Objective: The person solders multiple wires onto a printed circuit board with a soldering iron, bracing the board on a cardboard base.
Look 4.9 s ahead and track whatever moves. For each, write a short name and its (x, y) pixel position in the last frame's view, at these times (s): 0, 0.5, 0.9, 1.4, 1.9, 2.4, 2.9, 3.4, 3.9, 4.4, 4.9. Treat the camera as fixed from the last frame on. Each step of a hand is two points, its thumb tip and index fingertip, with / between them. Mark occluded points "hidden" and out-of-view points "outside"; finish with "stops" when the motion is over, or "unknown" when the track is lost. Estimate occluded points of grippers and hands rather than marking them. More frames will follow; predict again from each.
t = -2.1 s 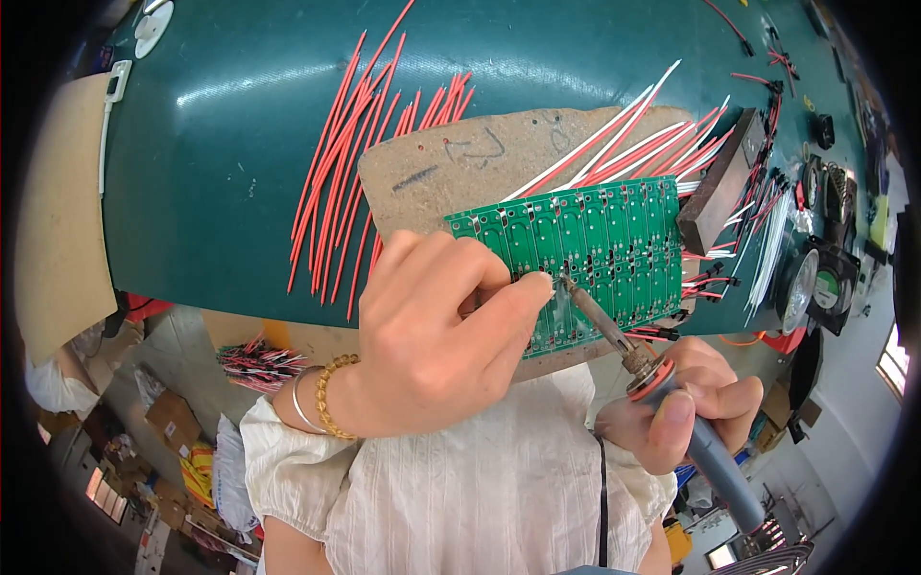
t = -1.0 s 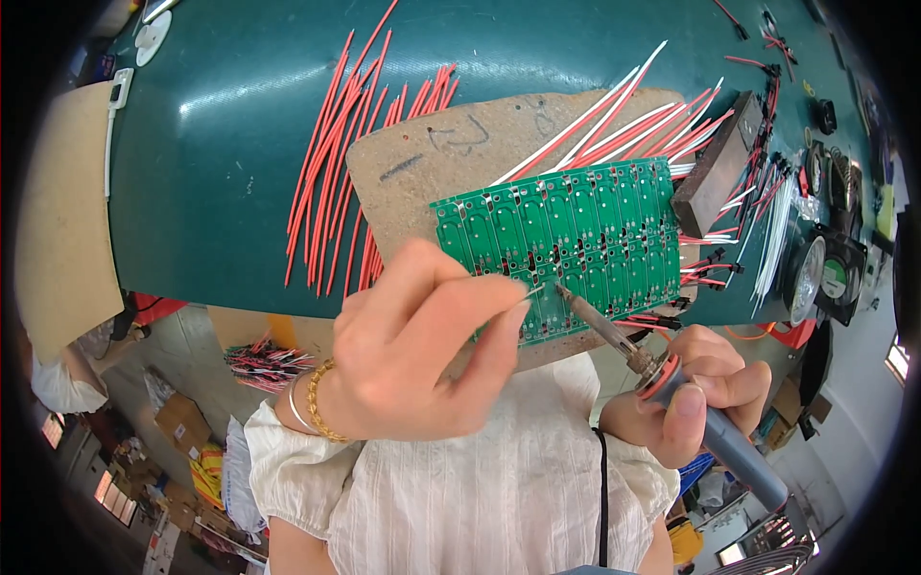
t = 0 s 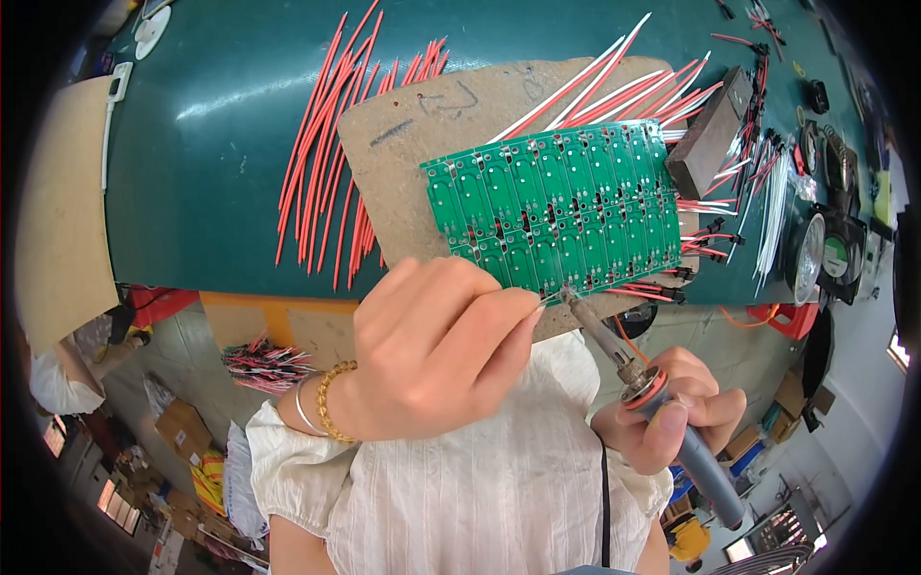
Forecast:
grey soldering iron: (648, 392) (641, 411) (616, 408) (603, 412) (592, 426) (580, 416) (639, 401) (617, 369) (616, 359) (608, 349) (633, 361)
thin solder wire: (551, 299) (520, 311) (539, 300) (509, 312) (484, 321) (488, 308) (463, 290) (498, 262) (495, 255) (499, 242) (517, 242)
left hand: (509, 307)/(526, 299) (486, 320)/(495, 308) (486, 317)/(516, 303) (472, 317)/(478, 310) (449, 332)/(447, 321) (453, 310)/(458, 304) (439, 303)/(427, 294) (465, 278)/(461, 267) (465, 270)/(464, 260) (460, 255)/(471, 239) (475, 257)/(483, 240)
right hand: (652, 412)/(689, 403) (661, 436)/(683, 427) (611, 426)/(660, 423) (602, 432)/(650, 422) (573, 449)/(636, 438) (582, 456)/(631, 430) (640, 421)/(685, 408) (636, 395)/(666, 379) (613, 382)/(672, 367) (627, 380)/(664, 366) (601, 395)/(678, 376)

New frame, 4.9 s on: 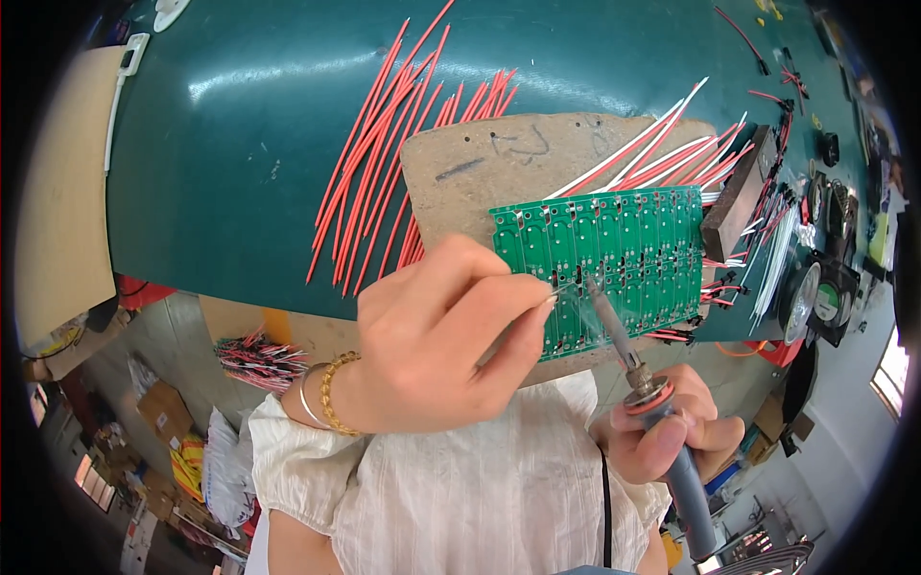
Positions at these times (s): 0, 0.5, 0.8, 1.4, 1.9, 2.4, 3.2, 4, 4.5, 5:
grey soldering iron: (651, 400) (651, 396) (662, 390) (667, 400) (663, 390) (624, 401) (608, 416) (645, 376) (652, 356) (676, 356)
thin solder wire: (563, 289) (569, 288) (571, 295) (573, 310) (570, 298) (510, 299) (525, 305) (506, 250) (500, 243) (522, 245)
left hand: (518, 296)/(534, 287) (525, 301)/(553, 288) (528, 308)/(554, 298) (529, 312)/(545, 309) (520, 304)/(539, 302) (479, 311)/(477, 303) (490, 309)/(494, 306) (470, 278)/(463, 266) (469, 266)/(462, 252) (484, 269)/(489, 244)
right hand: (621, 427)/(687, 414) (641, 414)/(696, 405) (665, 405)/(708, 395) (682, 414)/(711, 404) (671, 407)/(708, 397) (641, 431)/(671, 413) (601, 434)/(652, 431) (641, 401)/(691, 388) (651, 376)/(699, 361) (682, 376)/(721, 359)

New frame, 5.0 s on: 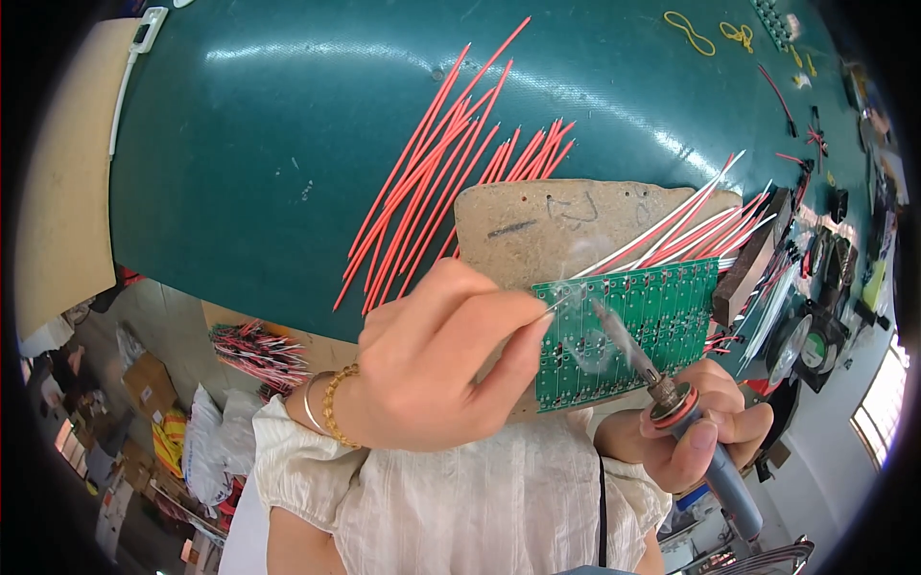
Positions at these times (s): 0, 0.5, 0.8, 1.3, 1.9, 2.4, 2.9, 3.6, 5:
grey soldering iron: (676, 410) (664, 398) (694, 394) (682, 388) (693, 407) (801, 290) (826, 209) (747, 362) (821, 387)
green circuit board with wires: (627, 333) (627, 333) (627, 333) (627, 333) (627, 333) (647, 326) (625, 319) (623, 326) (684, 334)
thin solder wire: (558, 303) (566, 303) (584, 301) (587, 290) (560, 301) (619, 379) (574, 395) (496, 418) (663, 438)
dark metal bar: (753, 256) (753, 256) (753, 256) (753, 256) (753, 256) (751, 259) (786, 181) (777, 179) (777, 179)
left hand: (517, 319)/(530, 303) (518, 316)/(535, 313) (539, 312)/(555, 303) (549, 298)/(562, 290) (529, 315)/(538, 310) (603, 398)/(625, 339) (571, 381)/(625, 319) (524, 389)/(536, 373) (642, 410)/(696, 395)
right hand: (680, 429)/(713, 415) (671, 412)/(706, 405) (718, 410)/(732, 405) (690, 399)/(719, 396) (725, 418)/(731, 409) (763, 297)/(783, 289) (777, 204)/(811, 190) (658, 389)/(701, 380) (746, 369)/(788, 401)

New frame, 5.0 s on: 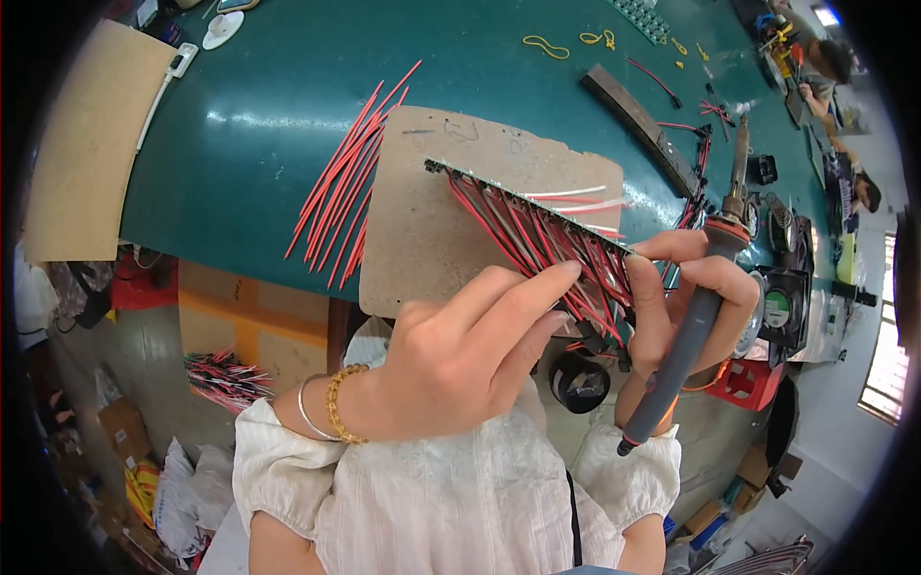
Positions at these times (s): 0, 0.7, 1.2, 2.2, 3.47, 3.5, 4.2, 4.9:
grey soldering iron: (725, 237) (714, 229) (645, 350) (679, 348) (663, 322) (663, 318) (621, 275) (741, 259)
green circuit board with wires: (532, 213) (527, 209) (488, 235) (479, 249) (477, 248) (478, 247) (467, 250) (560, 193)
thin solder wire: (564, 336) hidden hidden (452, 359) (458, 341) (455, 339) (404, 341) hidden
left hand: (538, 319)/(570, 269) (540, 283)/(556, 245) (489, 305)/(479, 297) (446, 310)/(461, 300) (444, 316)/(451, 306) (443, 317)/(450, 307) (423, 312)/(425, 304) (364, 276)/(371, 242)
right hand: (632, 254)/(692, 263) (628, 257)/(692, 256) (551, 337)/(594, 360) (726, 371)/(706, 337) (688, 352)/(703, 322) (675, 357)/(698, 322) (569, 297)/(596, 289) (638, 255)/(699, 265)

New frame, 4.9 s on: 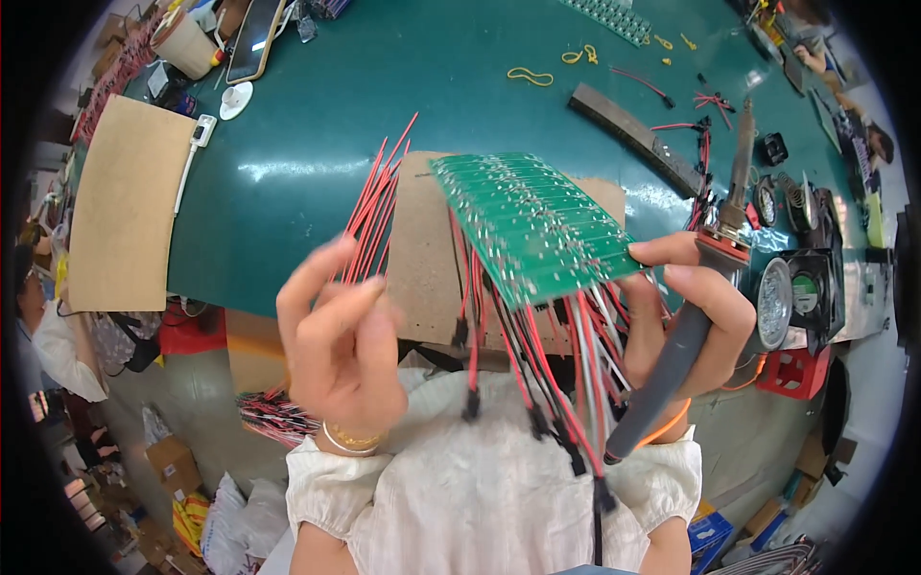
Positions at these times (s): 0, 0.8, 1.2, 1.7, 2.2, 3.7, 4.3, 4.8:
grey soldering iron: (721, 256) (778, 280) (752, 281) (721, 282) (692, 291) (777, 267) (797, 308) (789, 327)
green circuit board with wires: (532, 226) (635, 136) (595, 151) (598, 189) (560, 203) (534, 198) (526, 177) (523, 174)
red and black connector wire: hidden hidden hidden hidden hidden hidden (777, 284) (746, 323)
left hand: (382, 314)/(381, 287) (185, 547)/(214, 547) (594, 296)/(588, 295) (573, 261)/(562, 268) (550, 271)/(546, 288) (489, 374)/(486, 371) (523, 229)/(560, 207) (528, 212)/(572, 178)
right hand: (622, 268)/(673, 270) (780, 236)/(788, 201) (689, 274)/(749, 255) (697, 267)/(705, 240) (643, 271)/(695, 253) (746, 243)/(774, 239) (764, 290)/(794, 291) (749, 327)/(792, 318)

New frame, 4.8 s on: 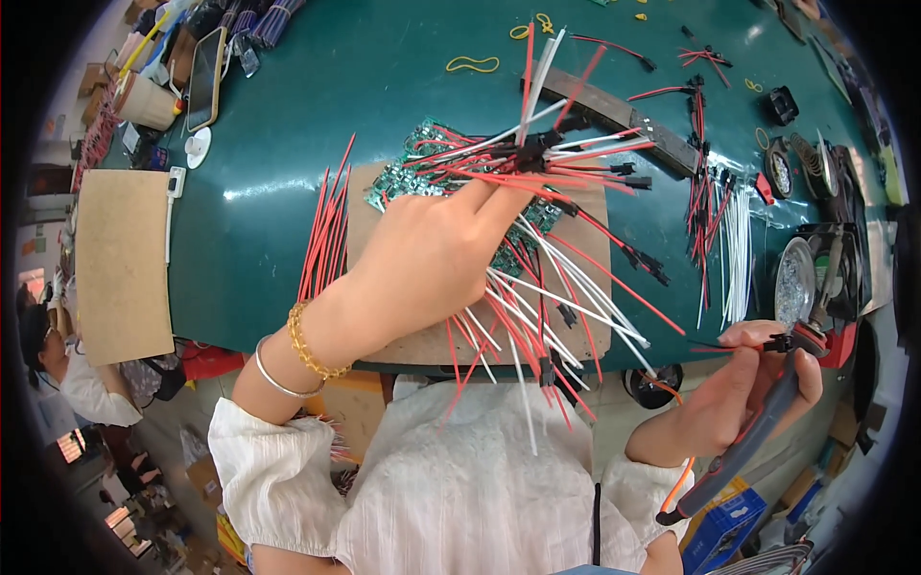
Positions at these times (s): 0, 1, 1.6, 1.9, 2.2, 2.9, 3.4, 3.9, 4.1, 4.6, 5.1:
grey soldering iron: (803, 352) (771, 306) (781, 319) (779, 325) (780, 324) (789, 337) (779, 393) (669, 366) (669, 345) (601, 341) (643, 371)
green circuit board with wires: (458, 190) (446, 219) (440, 236) (433, 229) (439, 230) (440, 229) (429, 251) (429, 251) (434, 226) (453, 225) (446, 228)
red and black connector wire: (748, 346) (706, 326) (718, 339) (719, 342) (721, 341) (734, 347) (671, 396) (571, 318) (571, 308) (539, 283) hidden
left hand: (479, 227)/(523, 181) (466, 277)/(495, 248) (445, 308)/(474, 278) (455, 283)/(487, 258) (458, 302)/(485, 281) (468, 275)/(514, 240) (541, 419)/(554, 390) (433, 272)/(424, 282) (501, 317)/(496, 305) (507, 307)/(505, 293) (519, 254)/(509, 261)
right hand: (753, 349)/(806, 342) (710, 339)/(770, 302) (724, 347)/(789, 319) (725, 351)/(789, 325) (726, 350)/(791, 322) (741, 355)/(800, 335) (703, 422)/(792, 397) (585, 349)/(621, 378) (602, 325)/(627, 360) (539, 349)/(543, 358) (570, 344)/(560, 364)

